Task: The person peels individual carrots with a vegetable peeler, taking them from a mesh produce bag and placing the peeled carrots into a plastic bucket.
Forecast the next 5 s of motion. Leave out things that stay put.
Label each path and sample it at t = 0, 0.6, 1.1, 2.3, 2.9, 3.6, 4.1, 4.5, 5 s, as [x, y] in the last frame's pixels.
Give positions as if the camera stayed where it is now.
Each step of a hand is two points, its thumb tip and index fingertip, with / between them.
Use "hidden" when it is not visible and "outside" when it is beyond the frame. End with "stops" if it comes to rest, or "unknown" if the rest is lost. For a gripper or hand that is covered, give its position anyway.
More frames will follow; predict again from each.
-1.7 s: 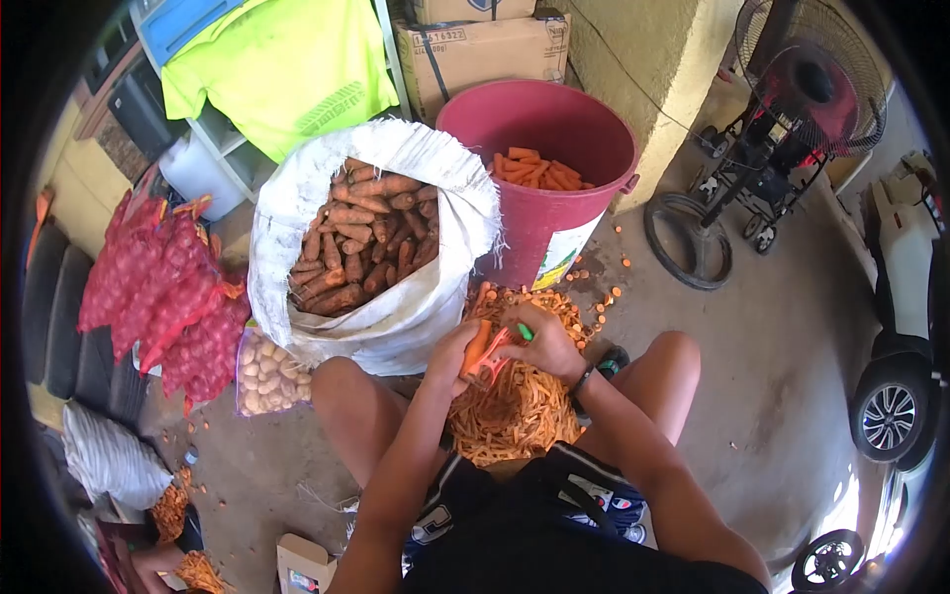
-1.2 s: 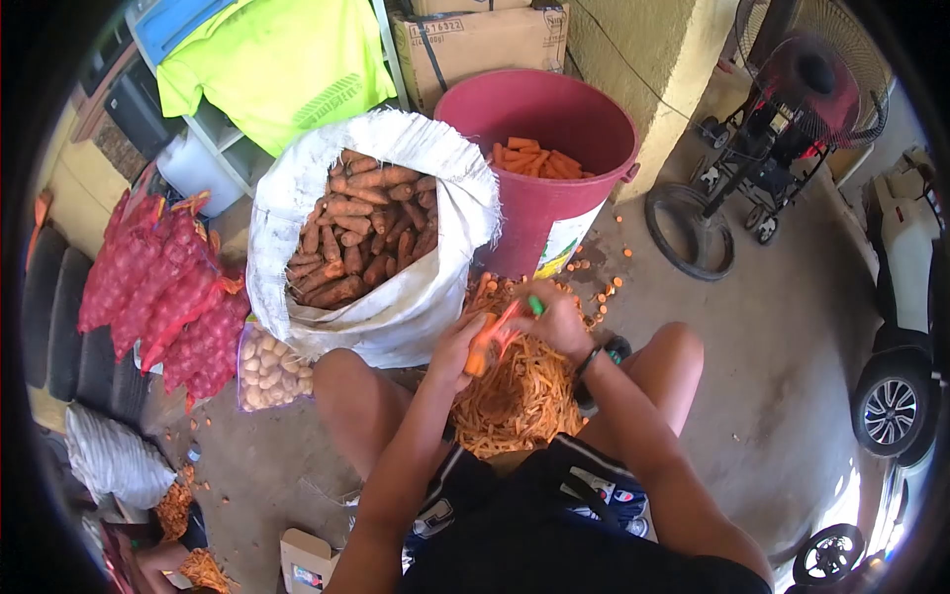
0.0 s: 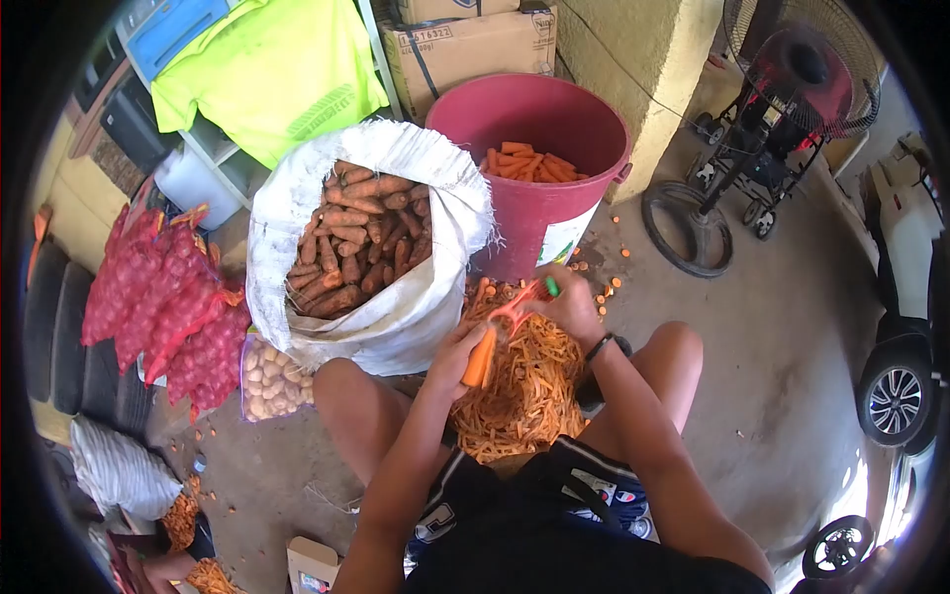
orange Y-shaped vegetable peeler: [511, 312] [501, 338] [503, 333] [504, 363] [520, 396] [511, 386] [500, 373] [485, 355] [502, 364]
small green-handled knife: [551, 287] [531, 316] [530, 313] [509, 332] [510, 366] [503, 358] [501, 338] [502, 321] [508, 328]
short carrot: [479, 358] [475, 349] [481, 356] [487, 330] [492, 230] hidden hidden hidden hidden
medium carrot: hidden hidden hidden hidden hidden hidden [392, 266] [455, 323] [475, 329]
left hand: [481, 328]/[490, 326] [477, 321]/[491, 322] [479, 326]/[492, 328] [496, 334]/[494, 332] [496, 233]/[488, 233] [397, 207]/[397, 186] [391, 263]/[395, 249] [466, 320]/[466, 317] [486, 331]/[487, 325]
right hand: [522, 307]/[537, 277] [505, 337]/[511, 304] [509, 334]/[514, 301] [508, 341]/[512, 329] [524, 374]/[533, 375] [513, 362]/[518, 359] [498, 351]/[502, 339] [495, 327]/[497, 316] [508, 340]/[514, 329]

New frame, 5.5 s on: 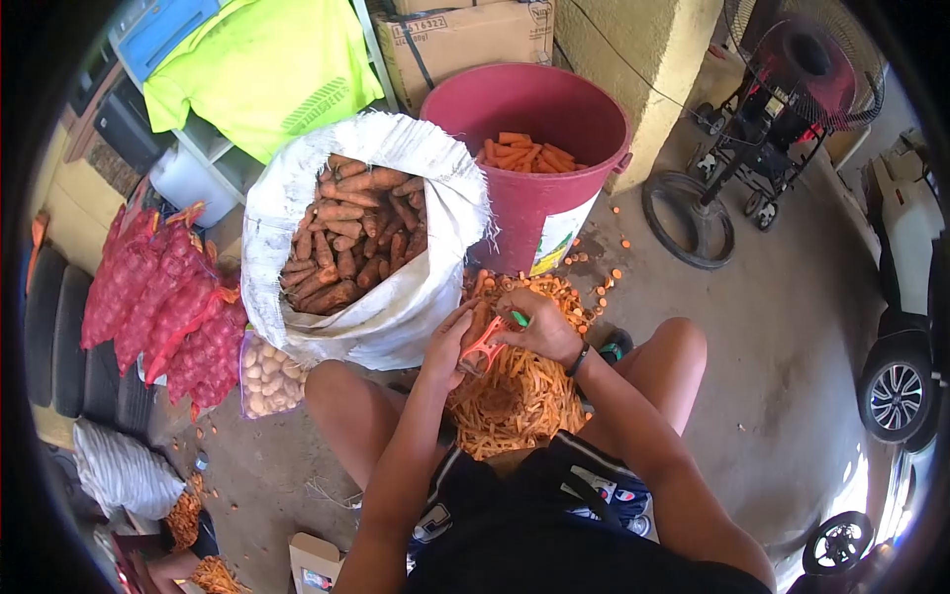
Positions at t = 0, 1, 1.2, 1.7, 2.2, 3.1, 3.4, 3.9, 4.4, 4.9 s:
orange Y-shaped vegetable peeler: [484, 346] [486, 340] [513, 290] [496, 322] [483, 351] [501, 311] [485, 350] [508, 302] [510, 307] [509, 318]
small green-handled knife: [518, 318] [517, 317] [557, 271] [533, 302] [517, 321] [537, 292] [515, 326] [547, 282] stops
medium carrot: [473, 330] [470, 333] [469, 340] [466, 336] [470, 336] [469, 355] [469, 341] [472, 354] [464, 347] [475, 354]
left hand: [468, 313]/[481, 302] [465, 308]/[477, 300] [466, 314]/[479, 306] [464, 310]/[474, 300] [468, 309]/[479, 300] [472, 322]/[484, 318] [468, 314]/[482, 309] [472, 326]/[485, 326] [459, 318]/[473, 317] [476, 327]/[487, 317]
right hand: [497, 340]/[501, 309] [494, 333]/[501, 304] [528, 286]/[539, 262] [502, 322]/[512, 294] [492, 337]/[500, 307] [510, 308]/[520, 280] [489, 340]/[498, 312] [521, 296]/[532, 269] [529, 303]/[534, 273] [519, 308]/[528, 280]

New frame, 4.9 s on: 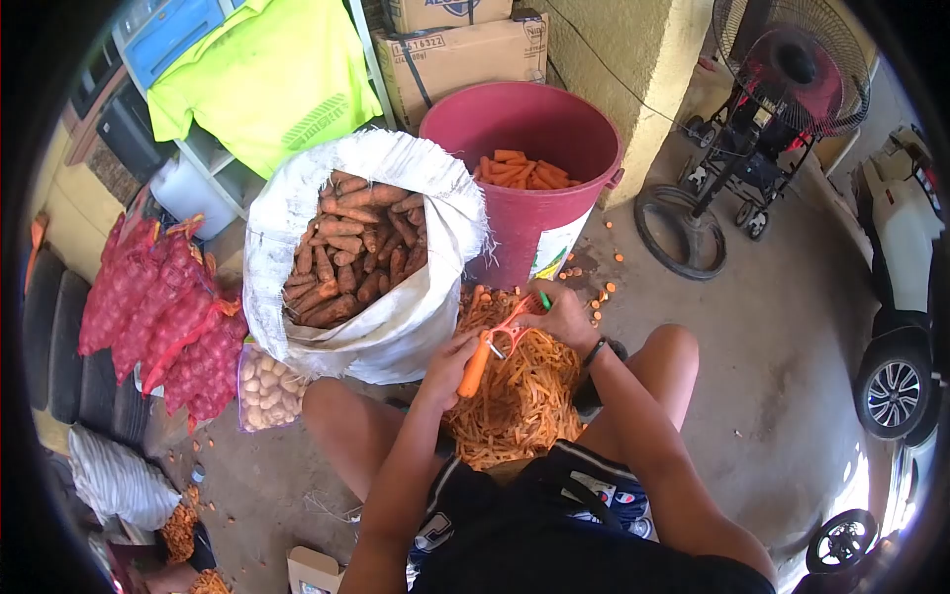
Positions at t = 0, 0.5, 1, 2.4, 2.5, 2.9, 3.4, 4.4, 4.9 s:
orange Y-shaped vegetable peeler: [508, 330] [484, 358] [493, 339] [512, 324] [509, 335] [491, 364] [527, 388] [538, 380] [536, 379]
small green-handled knife: [543, 300] [517, 331] [527, 317] [536, 307] [526, 315] [501, 335] [511, 340] [526, 349] [526, 343]
medium carrot: [475, 365] [464, 350] [467, 350] [454, 338] [460, 345] [478, 334] [486, 340] hidden hidden
large thick carrot: [371, 196] [371, 196] [371, 196] [371, 196] [371, 196] [371, 196] [371, 196] [371, 196] [394, 206]
left hand: [476, 339]/[486, 330] [460, 325]/[476, 320] [467, 324]/[480, 318] [439, 308]/[463, 311] [459, 322]/[474, 325] [489, 335]/[489, 333] [495, 343]/[493, 329] [422, 192]/[416, 184] [382, 190]/[376, 185]
right hand: [517, 320]/[525, 293] [492, 355]/[497, 321] [500, 338]/[507, 306] [527, 313]/[532, 297] [521, 321]/[523, 305] [497, 339]/[498, 329] [526, 362]/[538, 362] [524, 361]/[530, 351] [525, 361]/[530, 348]

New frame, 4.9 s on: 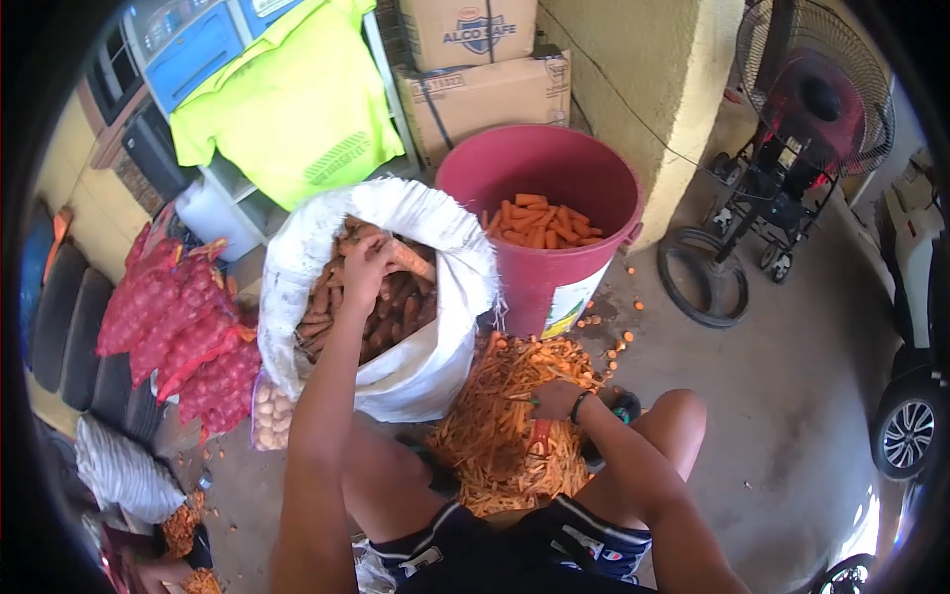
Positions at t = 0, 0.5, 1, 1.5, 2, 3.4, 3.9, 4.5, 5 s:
orange Y-shaped vegetable peeler: [540, 435] [508, 410] [499, 424] [501, 410] [481, 409] [505, 378] [512, 365] [503, 389] [489, 414]
small green-handled knife: [533, 399] [518, 376] [501, 388] [524, 380] [513, 378] [541, 358] [551, 345] [540, 364] [523, 387]
slender tapered carrot: hidden [457, 394] [468, 392] [457, 401] [474, 395] [475, 418] [474, 411] [470, 421] [465, 404]
large thick carrot: [407, 258] [394, 293] stops
left hand: [393, 245]/[388, 238] [453, 384]/[463, 373] [479, 395]/[479, 389] [450, 382]/[459, 369] [470, 379]/[483, 367] [472, 393]/[486, 381] [475, 388]/[488, 377] [475, 393]/[484, 383] [463, 379]/[477, 372]
right hand: [530, 418]/[537, 404] [510, 387]/[515, 374] [495, 396]/[503, 387] [503, 407]/[513, 374] [490, 401]/[498, 367] [513, 373]/[528, 345] [518, 365]/[539, 336] [512, 384]/[529, 349] [496, 408]/[506, 373]

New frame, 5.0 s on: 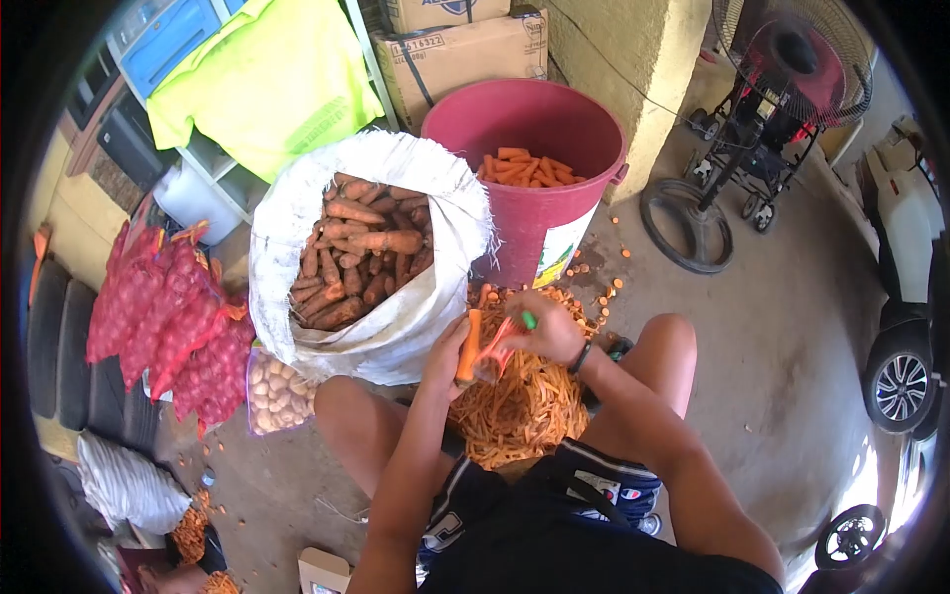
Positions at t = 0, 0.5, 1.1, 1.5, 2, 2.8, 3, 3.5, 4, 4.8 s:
orange Y-shaped vegetable peeler: [496, 350] [488, 362] [511, 294] [509, 299] [510, 300] [508, 300] [505, 316] [518, 312] [513, 343] [505, 368]
small green-handled knife: [528, 319] [519, 332] [554, 272] [550, 275] [549, 279] [547, 278] [540, 291] [537, 291] [518, 309] [503, 330]
slender tapered carrot: [469, 346] [475, 347] [477, 359] [476, 360] [472, 351] [475, 354] [468, 346] [476, 331] [490, 342] [486, 332]
left hand: [465, 319]/[478, 312] [473, 323]/[485, 315] [478, 330]/[490, 324] [474, 328]/[484, 321] [470, 323]/[482, 317] [473, 326]/[485, 319] [464, 321]/[477, 313] [461, 303]/[474, 292] [486, 321]/[496, 315] [493, 335]/[489, 329]
right hand: [503, 344]/[510, 307] [495, 353]/[498, 316] [520, 294]/[535, 269] [516, 299]/[530, 272] [516, 297]/[532, 270] [518, 295]/[535, 266] [510, 312]/[524, 284] [525, 303]/[532, 284] [516, 318]/[519, 309] [505, 337]/[510, 332]

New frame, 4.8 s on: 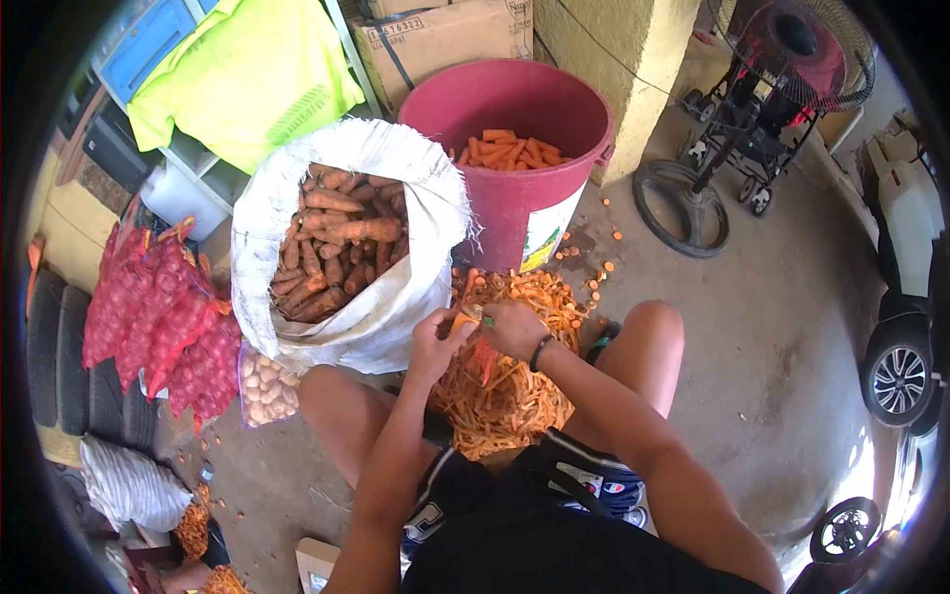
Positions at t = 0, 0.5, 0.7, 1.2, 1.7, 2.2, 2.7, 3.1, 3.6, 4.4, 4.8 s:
orange Y-shaped vegetable peeler: [485, 358] [512, 389] [513, 388] [518, 381] [513, 374] [508, 340] [500, 344] [496, 346] [523, 364] [507, 280] [487, 311]
small green-handled knife: [482, 319] [501, 356] [502, 357] [505, 352] [505, 338] [512, 308] [517, 312] [512, 313] [526, 293] [548, 261] [517, 292]
slender tapered carrot: [463, 322] [471, 319] [524, 133] hidden hidden hidden hidden hidden hidden hidden hidden
large thick carrot: [365, 230] [365, 230] [365, 230] [365, 230] [343, 211] [449, 294] [453, 319] [470, 321] [469, 338] [465, 343] [458, 338]
left hand: [470, 326]/[467, 319] [497, 304]/[485, 301] [479, 161]/[488, 159] [373, 233]/[374, 234] [355, 217]/[352, 214] [461, 318]/[453, 304] [441, 313]/[456, 310] [472, 336]/[467, 317] [475, 339]/[471, 316] [455, 327]/[467, 315] [451, 320]/[470, 312]
right hand: [485, 326]/[490, 321] [508, 373]/[513, 359] [512, 374]/[513, 361] [521, 362]/[518, 355] [512, 356]/[509, 339] [513, 322]/[515, 305] [508, 322]/[510, 309] [505, 320]/[505, 308] [517, 344]/[529, 335] [526, 274]/[537, 250] [498, 309]/[504, 280]

